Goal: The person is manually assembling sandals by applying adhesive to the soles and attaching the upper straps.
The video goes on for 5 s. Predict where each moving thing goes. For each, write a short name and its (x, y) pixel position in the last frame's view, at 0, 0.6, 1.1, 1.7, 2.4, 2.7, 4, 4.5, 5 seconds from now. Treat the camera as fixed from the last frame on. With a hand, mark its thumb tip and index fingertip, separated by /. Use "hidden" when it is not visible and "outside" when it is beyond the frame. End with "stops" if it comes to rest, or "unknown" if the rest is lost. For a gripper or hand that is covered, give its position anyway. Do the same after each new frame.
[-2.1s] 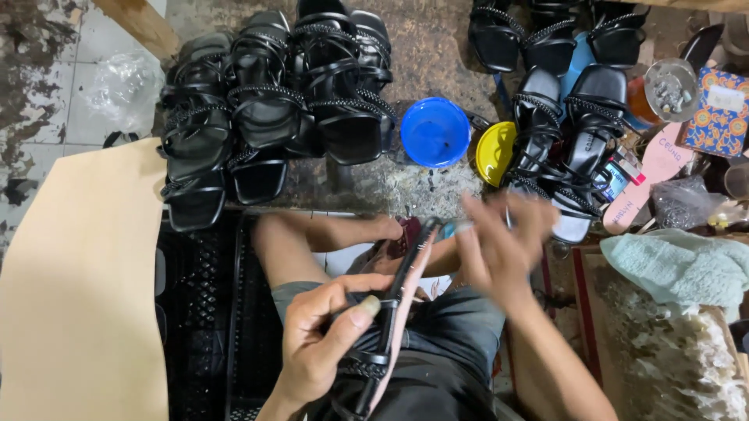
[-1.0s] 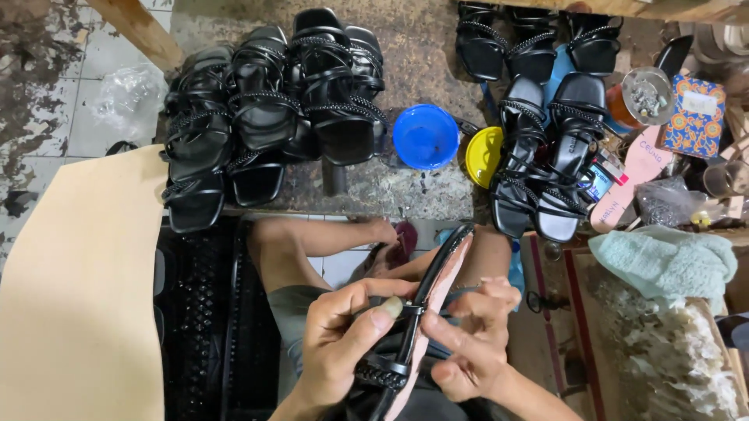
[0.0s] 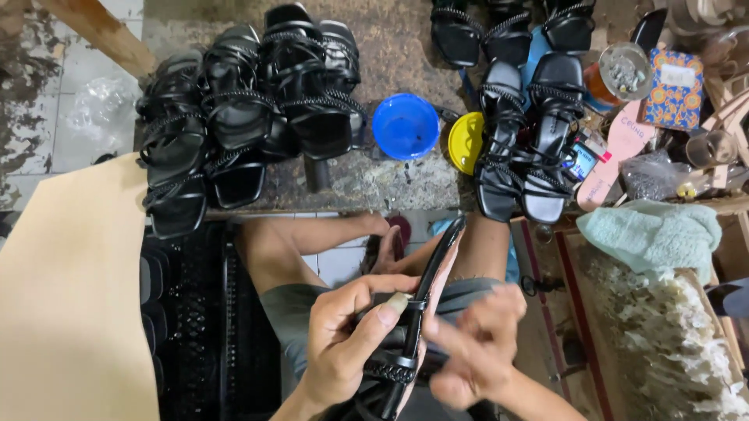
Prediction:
black strappy sandal with pink underside: (419, 318) (394, 310) (381, 290) (334, 263) (396, 257) (397, 252) (357, 255) (348, 251) (381, 254)
left hand: (386, 306)/(366, 336) (371, 286)/(394, 275) (336, 284)/(357, 283) (302, 259)/(310, 284) (357, 277)/(386, 263) (360, 284)/(393, 262) (326, 254)/(344, 266) (312, 255)/(324, 281) (342, 277)/(352, 296)
right hand: (449, 392)/(423, 331) (487, 290)/(501, 252) (438, 230)/(459, 166) (400, 153)/(407, 128) (400, 354)/(393, 298) (434, 336)/(425, 279) (416, 172)/(422, 150) (425, 183)/(404, 182) (405, 331)/(386, 291)

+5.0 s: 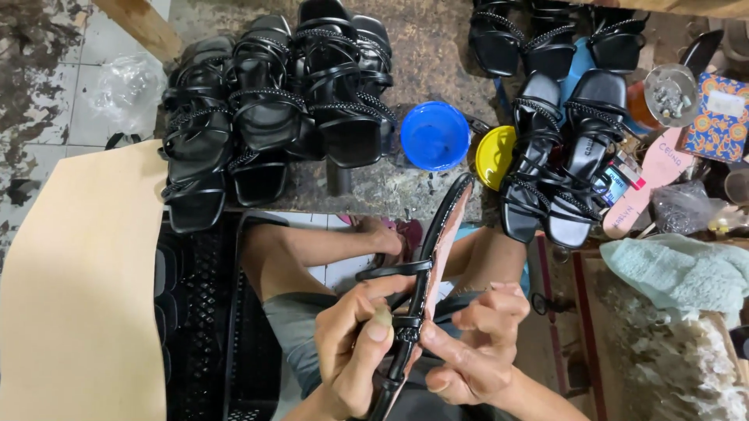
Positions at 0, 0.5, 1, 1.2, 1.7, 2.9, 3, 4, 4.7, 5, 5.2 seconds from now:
black strappy sandal with pink underside: (421, 295) (430, 296) (422, 290) (427, 290) (423, 292) (384, 281) (382, 287) (417, 291) (422, 293) (423, 298) (424, 301)
left hand: (380, 318)/(386, 334) (388, 326)/(386, 345) (389, 311)/(402, 321) (389, 312)/(394, 343) (392, 302)/(412, 287) (349, 300)/(358, 275) (349, 297)/(358, 273) (401, 328)/(407, 300) (412, 337)/(415, 305) (412, 333)/(415, 309) (413, 327)/(415, 306)
right hand: (440, 378)/(419, 328) (448, 416)/(429, 347) (447, 397)/(420, 341) (444, 393)/(426, 343) (433, 402)/(423, 337) (429, 164)/(442, 138) (420, 165)/(431, 147) (441, 390)/(419, 336) (448, 412)/(425, 351) (448, 409)/(424, 358) (448, 401)/(422, 364)

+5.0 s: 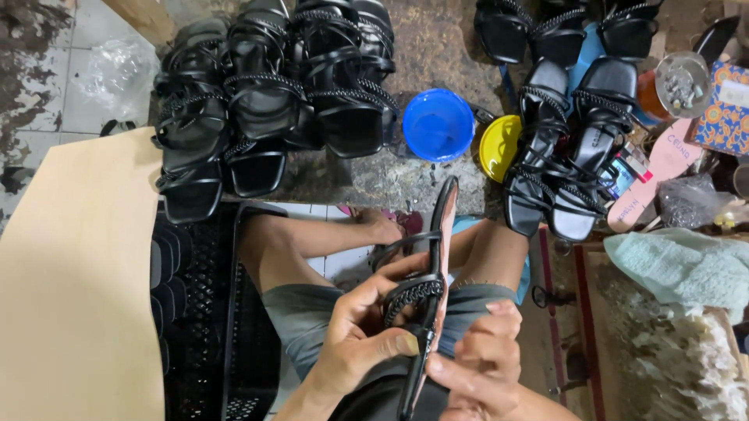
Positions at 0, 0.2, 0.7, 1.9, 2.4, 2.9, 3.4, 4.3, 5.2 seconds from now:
black strappy sandal with pink underside: (428, 296) (429, 298) (394, 285) (413, 287) (414, 293) (409, 295) (356, 274) (379, 306) (370, 288)
left hand: (417, 333)/(419, 307) (417, 326)/(419, 303) (366, 299)/(378, 268) (402, 285)/(402, 273) (403, 281)/(407, 273) (399, 274)/(401, 268) (369, 251)/(375, 244) (371, 303)/(374, 274) (373, 250)/(401, 260)
right hand: (453, 409)/(428, 357) (452, 401)/(426, 363) (442, 162)/(454, 134) (417, 370)/(404, 305) (431, 410)/(387, 361) (412, 385)/(395, 327) (421, 196)/(433, 156) (423, 313)/(424, 245) (419, 298)/(432, 236)

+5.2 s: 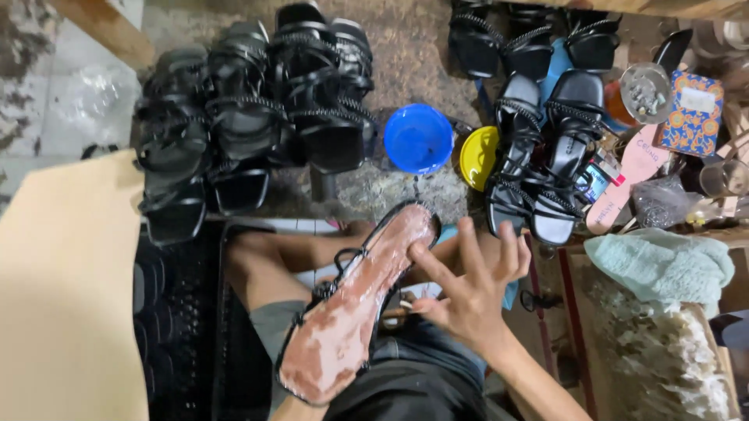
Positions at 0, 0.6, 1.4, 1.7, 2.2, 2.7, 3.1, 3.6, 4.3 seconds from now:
black strappy sandal with pink underside: (355, 302) (357, 283) (389, 273) (378, 278) (364, 269) (371, 293) (357, 309) (340, 309) (367, 214)
left hand: (357, 264)/(385, 272) (338, 233)/(353, 238) (328, 243)/(339, 246) (329, 241)/(339, 244) (349, 269)/(363, 277) (350, 281)/(362, 291) (313, 311)/(343, 289) (251, 263)/(280, 237) (358, 318)/(349, 271)
right hand: (401, 311)/(412, 250) (417, 172)/(432, 137) (371, 360)/(365, 291) (396, 352)/(366, 312) (358, 402)/(345, 328) (371, 375)/(367, 308) (401, 308)/(407, 238) (432, 276)/(420, 213) (378, 303)/(384, 247)

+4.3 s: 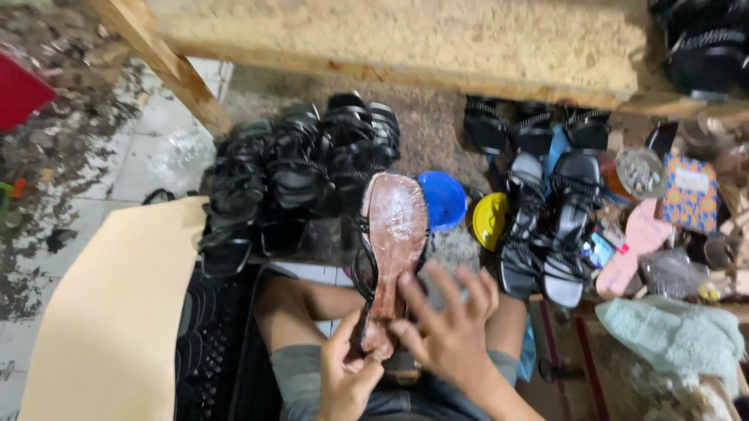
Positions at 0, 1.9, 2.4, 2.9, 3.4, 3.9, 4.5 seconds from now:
black strappy sandal with pink underside: (390, 257) outside hidden hidden hidden hidden hidden
black strappy sandal with pink underside: (349, 170) (349, 170) (349, 170) (349, 170) (362, 181) (422, 344) (389, 344)
left hand: (379, 346)/(373, 305) outside (411, 330)/(410, 333) (426, 309)/(419, 307) (366, 231)/(371, 237) (417, 324)/(415, 305) (362, 340)/(404, 300)
right hand: (398, 325)/(404, 280) (393, 327)/(378, 311) (423, 319)/(428, 285) (486, 300)/(493, 272) (449, 319)/(452, 288) (439, 322)/(476, 264) (416, 231)/(431, 191)

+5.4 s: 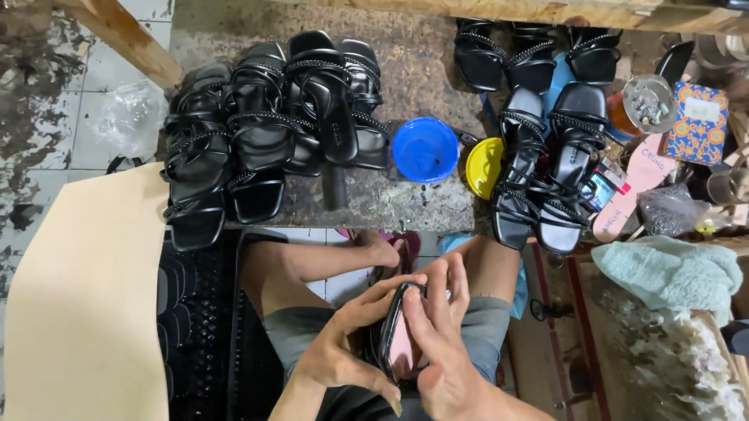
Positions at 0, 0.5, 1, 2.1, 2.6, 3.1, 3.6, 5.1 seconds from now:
black strappy sandal with pink underside: (396, 336) (409, 341) (417, 340) (426, 346) (420, 347) (413, 353) (409, 352) (400, 344)
left hand: (395, 400)/(398, 294) (403, 408)/(405, 305) (410, 405)/(413, 298) (413, 405)/(428, 296) (405, 401)/(424, 294) (400, 381)/(428, 284) (401, 357)/(430, 279) (395, 334)/(424, 272)
right hand: (434, 364)/(412, 287) (412, 370)/(415, 341) (447, 418)/(419, 362) (455, 391)/(433, 320) (429, 411)/(421, 343) (437, 381)/(425, 308) (438, 371)/(431, 290) (442, 407)/(421, 331)

